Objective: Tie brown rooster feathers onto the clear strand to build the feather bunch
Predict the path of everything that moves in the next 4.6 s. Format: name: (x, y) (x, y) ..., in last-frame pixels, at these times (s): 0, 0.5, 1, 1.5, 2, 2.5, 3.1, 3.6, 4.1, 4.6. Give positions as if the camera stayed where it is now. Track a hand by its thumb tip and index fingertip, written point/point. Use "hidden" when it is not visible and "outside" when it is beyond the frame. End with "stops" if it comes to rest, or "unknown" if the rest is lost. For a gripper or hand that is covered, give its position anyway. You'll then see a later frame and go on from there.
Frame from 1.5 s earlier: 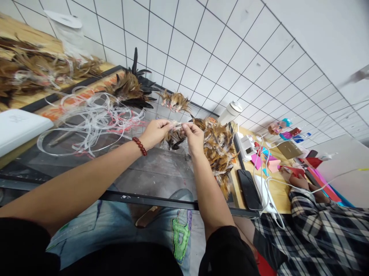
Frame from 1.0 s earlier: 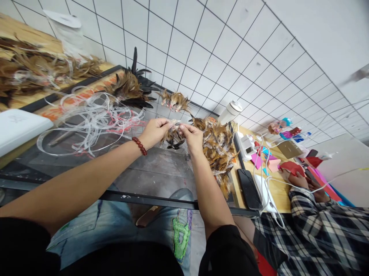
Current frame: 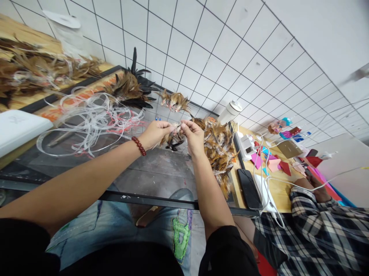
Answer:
small brown feather bunch on clear strand: (174, 133) (173, 133) (172, 135) (171, 136) (174, 136) (171, 135) (171, 136) (165, 125) (172, 130) (174, 131)
left hand: (179, 128)/(175, 133) (177, 126)/(174, 131) (181, 129)/(176, 137) (181, 133)/(175, 137) (183, 132)/(179, 135) (179, 131)/(175, 136) (182, 133)/(176, 140) (167, 116)/(167, 120) (173, 127)/(173, 131) (177, 126)/(174, 131)
right hand: (181, 123)/(182, 122) (182, 123)/(182, 125) (180, 126)/(179, 128) (176, 127)/(172, 127) (179, 125)/(177, 126) (178, 124)/(175, 123) (177, 125)/(176, 129) (179, 137)/(179, 137) (179, 132)/(175, 131) (183, 125)/(180, 124)

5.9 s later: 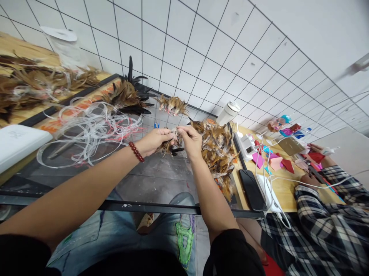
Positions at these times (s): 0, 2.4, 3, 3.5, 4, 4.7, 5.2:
small brown feather bunch on clear strand: (172, 140) hidden (168, 135) (173, 140) (171, 139) (163, 134) (164, 133)
thin red twist tie: hidden hidden (162, 114) hidden hidden (178, 129) (160, 118)
left hand: (179, 135)/(173, 142) (169, 131)/(167, 138) (175, 137)/(172, 142) (174, 133)/(175, 138) (171, 140)/(168, 145) (169, 125)/(166, 128) (165, 121)/(164, 127)
right hand: (180, 129)/(177, 128) (141, 120)/(134, 119) (162, 112)/(159, 113) (176, 135)/(176, 136) (173, 133)/(172, 136) (179, 126)/(180, 131) (166, 129)/(168, 125)

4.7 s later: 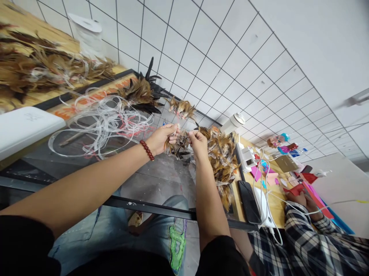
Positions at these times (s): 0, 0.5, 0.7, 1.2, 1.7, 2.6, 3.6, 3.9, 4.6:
small brown feather bunch on clear strand: (174, 136) (174, 135) (175, 136) (183, 145) (181, 142) (177, 146) (180, 142) (179, 137) (179, 141)
thin red twist tie: (187, 133) (173, 120) (174, 121) (184, 136) (185, 132) hidden hidden hidden hidden
left hand: (180, 128)/(178, 130) (177, 124)/(175, 130) (178, 125)/(175, 131) (187, 146)/(181, 151) (187, 139)/(183, 146) (187, 139)/(180, 143) (180, 137)/(178, 143) (183, 128)/(176, 136) (182, 127)/(179, 132)
right hand: (189, 130)/(188, 135) (178, 131)/(179, 128) (178, 132)/(178, 135) (184, 134)/(185, 137) (188, 132)/(186, 130) (186, 135)/(180, 136) (182, 133)/(182, 137) (179, 135)/(180, 126) (187, 131)/(187, 134)

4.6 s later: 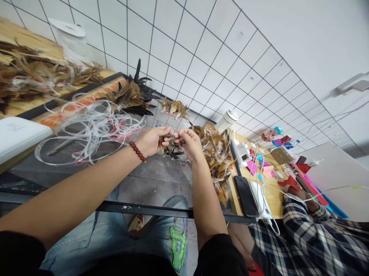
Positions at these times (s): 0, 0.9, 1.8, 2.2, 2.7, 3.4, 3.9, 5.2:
small brown feather bunch on clear strand: (171, 141) (173, 142) (171, 141) (171, 140) (176, 125) (178, 124) stops
left hand: (173, 128)/(171, 132) (177, 136)/(172, 142) (178, 134)/(175, 135) (175, 133)/(173, 134) (170, 127)/(173, 131) stops
right hand: (178, 131)/(179, 134) (178, 132)/(176, 134) (175, 136)/(175, 132) (176, 134)/(173, 135) (173, 129)/(173, 128) (177, 129)/(186, 126) (175, 131)/(176, 130) (177, 129)/(177, 130)

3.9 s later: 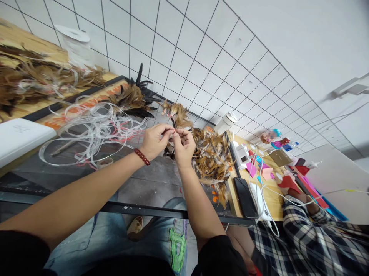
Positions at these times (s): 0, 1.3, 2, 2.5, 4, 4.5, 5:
small brown feather bunch on clear strand: (179, 125) (180, 126) (179, 130) (174, 137) (177, 130) (174, 137) (170, 139)
right hand: (176, 133)/(177, 132) (177, 131)/(178, 132) (185, 131)/(182, 134) (182, 133)/(180, 138) (177, 135)/(175, 139) (179, 132)/(179, 133) (168, 137)/(173, 132)

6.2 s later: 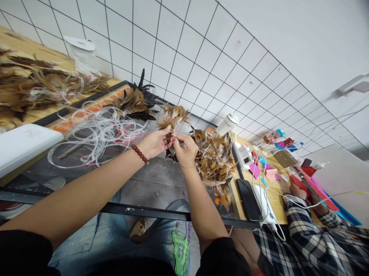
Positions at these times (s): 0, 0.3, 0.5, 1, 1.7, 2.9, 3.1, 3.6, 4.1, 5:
small brown feather bunch on clear strand: (170, 128) (169, 129) (170, 131) (173, 134) (176, 143) (177, 142) (180, 137) (179, 140) (176, 141) (175, 141)
left hand: (172, 127)/(173, 131) (175, 132)/(172, 134) (177, 133)/(172, 135) (174, 130)/(173, 137) (175, 132)/(174, 137) (178, 140)/(176, 140) (178, 141)/(176, 141) (180, 142)/(175, 140) (178, 138)/(176, 137) (174, 139)/(173, 135)
right hand: (175, 138)/(174, 138) (178, 135)/(177, 132) (176, 136)/(177, 137) (179, 135)/(179, 139) (181, 137)/(179, 140) (180, 137)/(176, 136) (182, 137)/(180, 131) (180, 138)/(178, 138) (180, 136)/(177, 137) (175, 143)/(175, 137)

